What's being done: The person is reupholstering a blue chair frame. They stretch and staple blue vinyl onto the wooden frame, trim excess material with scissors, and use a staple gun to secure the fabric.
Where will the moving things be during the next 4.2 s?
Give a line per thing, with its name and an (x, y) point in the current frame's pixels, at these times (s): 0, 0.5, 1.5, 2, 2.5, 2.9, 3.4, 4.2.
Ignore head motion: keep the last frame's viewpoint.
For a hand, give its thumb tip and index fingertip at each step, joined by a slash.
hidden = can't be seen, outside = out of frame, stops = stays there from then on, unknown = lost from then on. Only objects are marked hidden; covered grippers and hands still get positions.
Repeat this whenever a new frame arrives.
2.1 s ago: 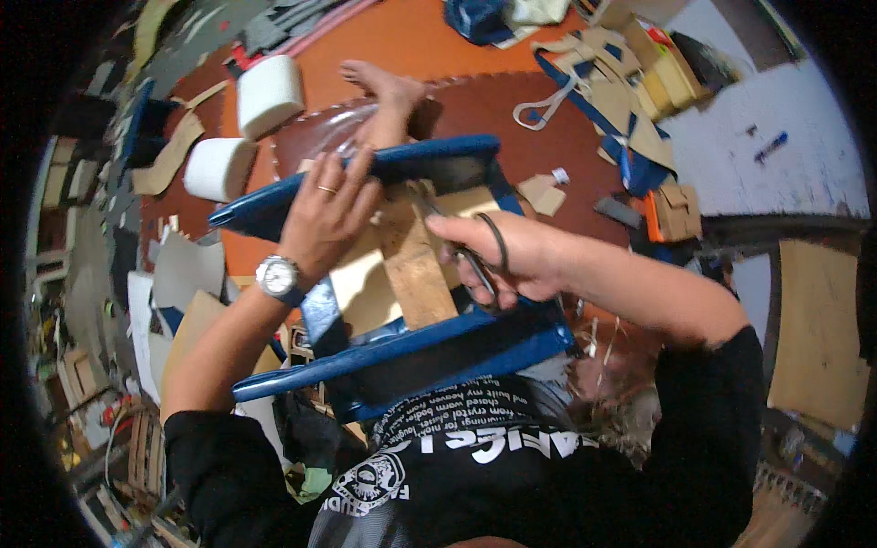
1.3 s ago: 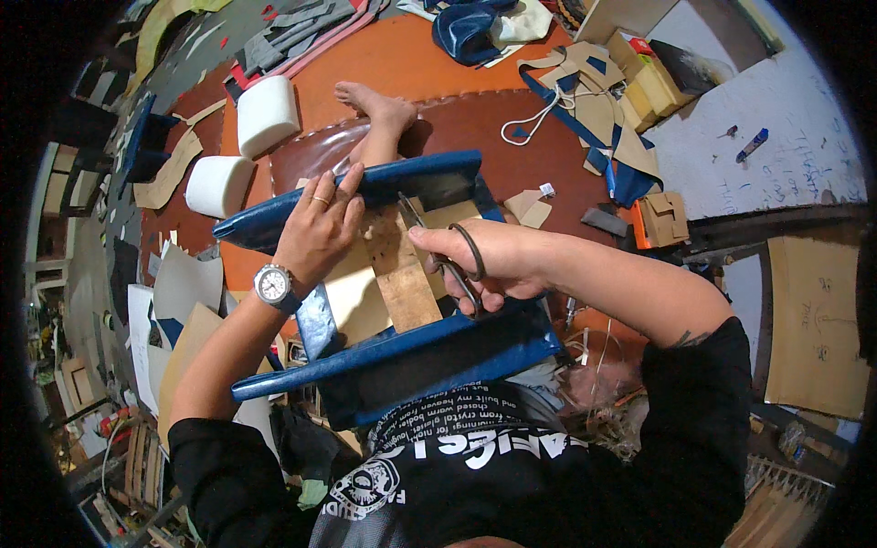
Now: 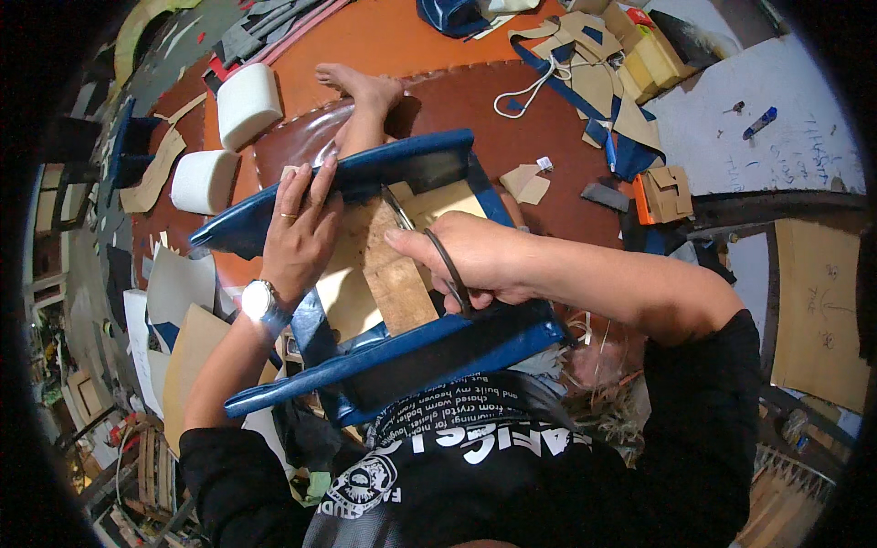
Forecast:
blue vinyl-covered wooden chair frame: (391, 274) (390, 276) (382, 274) (373, 273) (374, 275) (365, 328) (365, 327) (393, 339)
large metal scissors: (422, 244) (423, 245) (412, 263) (369, 260) (372, 262) (526, 324) (495, 326) (511, 350)
left hand: (329, 217)/(333, 200) (327, 214)/(330, 197) (324, 219)/(324, 208) (326, 221)/(325, 209) (326, 220)/(326, 209) (282, 281)/(273, 266) (401, 443)/(397, 438) (342, 384)/(382, 354)
right hand: (388, 233)/(429, 287) (385, 229)/(440, 291) (377, 247)/(434, 320) (337, 249)/(392, 324) (342, 268)/(394, 323) (490, 380)/(483, 299) (457, 359)/(455, 312) (498, 362)/(437, 345)

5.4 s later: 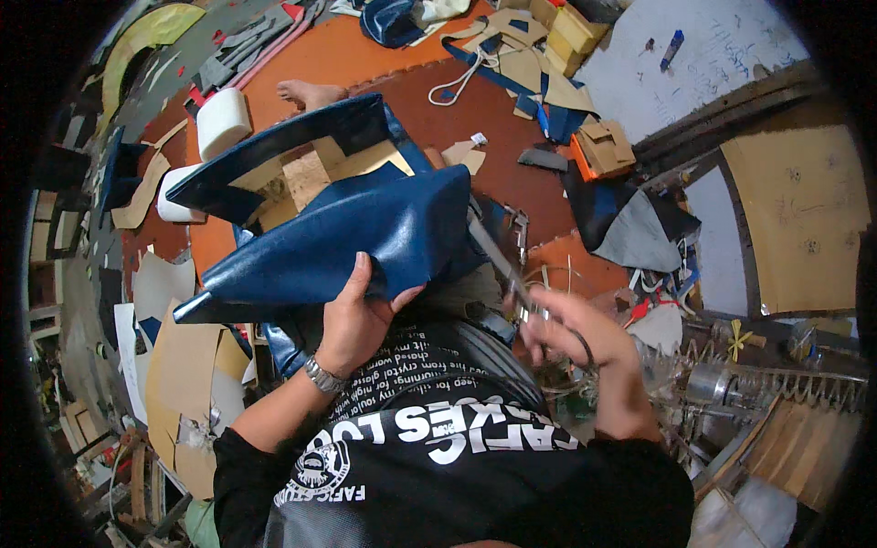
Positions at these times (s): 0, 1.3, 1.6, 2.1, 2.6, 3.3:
large metal scissors: (521, 290) (455, 317) (450, 310) (451, 308) (442, 296) (449, 300)
right hand: (516, 319)/(508, 308) (447, 349)/(450, 338) (441, 345)/(453, 335) (442, 342)/(454, 337) (430, 332)/(448, 330) (436, 332)/(444, 325)

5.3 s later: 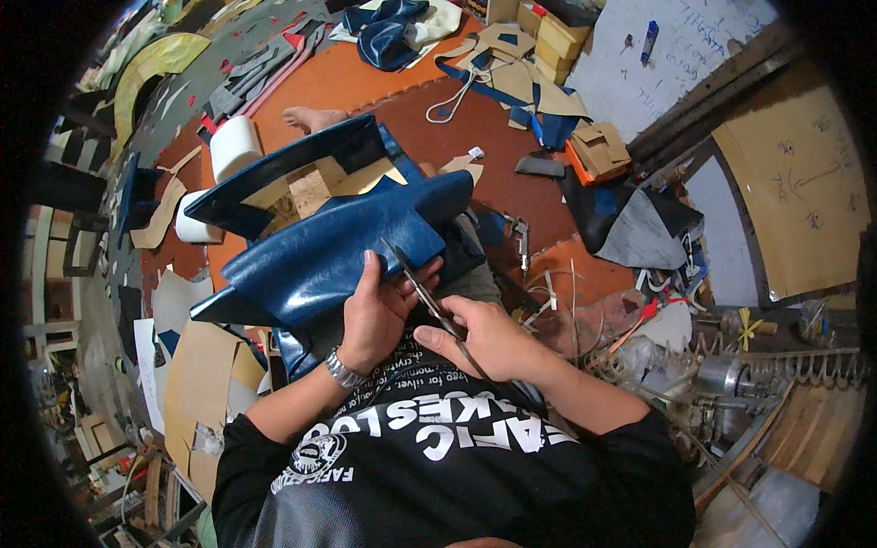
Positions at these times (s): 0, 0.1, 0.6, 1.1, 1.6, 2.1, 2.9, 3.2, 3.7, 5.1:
blue vinyl-covered wooden chair frame: (340, 230) (339, 230) (339, 231) (337, 231) (334, 231) (321, 238) (318, 240) (314, 239) (326, 241) (346, 247)
large metal scissors: (428, 299) (427, 298) (431, 301) (423, 293) (422, 295) (478, 290) (427, 272) (422, 271) (576, 219) hidden
left hand: (367, 248)/(411, 244) (367, 250)/(410, 246) (366, 250)/(415, 254) (367, 250)/(419, 256) (364, 252)/(412, 252) (310, 281)/(356, 284) (354, 304)/(360, 298) (360, 308)/(364, 297) (296, 369)/(290, 347) (338, 284)/(341, 259)
right hand: (416, 334)/(443, 329) (413, 333)/(442, 329) (417, 334)/(439, 331) (409, 329)/(426, 317) (407, 333)/(421, 316) (493, 325)/(473, 295) (449, 305)/(433, 280) (444, 310)/(428, 280) (571, 257)/(577, 236) (471, 100)/(478, 104)

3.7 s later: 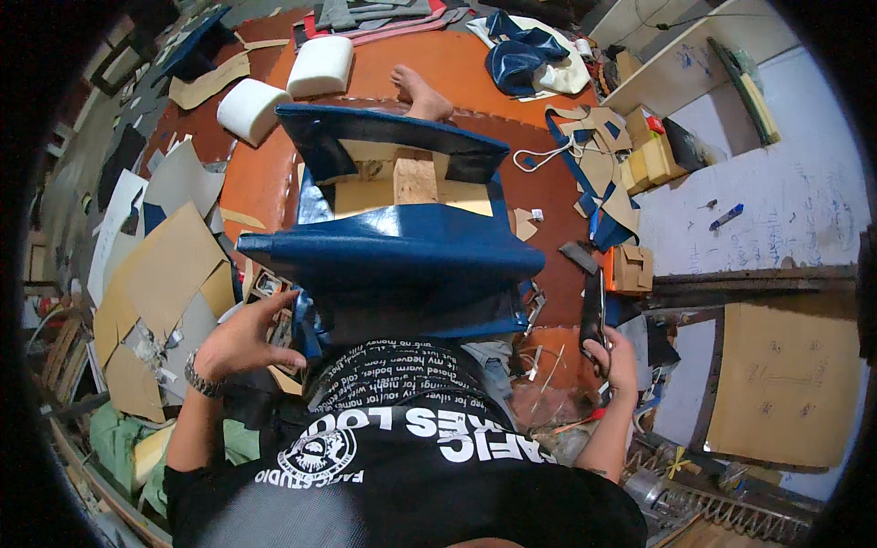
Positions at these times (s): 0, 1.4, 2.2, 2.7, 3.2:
left hand: (306, 339)/(305, 311) (382, 274)/(392, 249) (419, 261)/(425, 243) (414, 239)/(414, 225) (302, 195)/(305, 190)
right hand: (579, 350)/(589, 335) (584, 185)/(582, 189) (485, 204)/(495, 205) (448, 220)/(452, 193) (490, 241)/(475, 203)

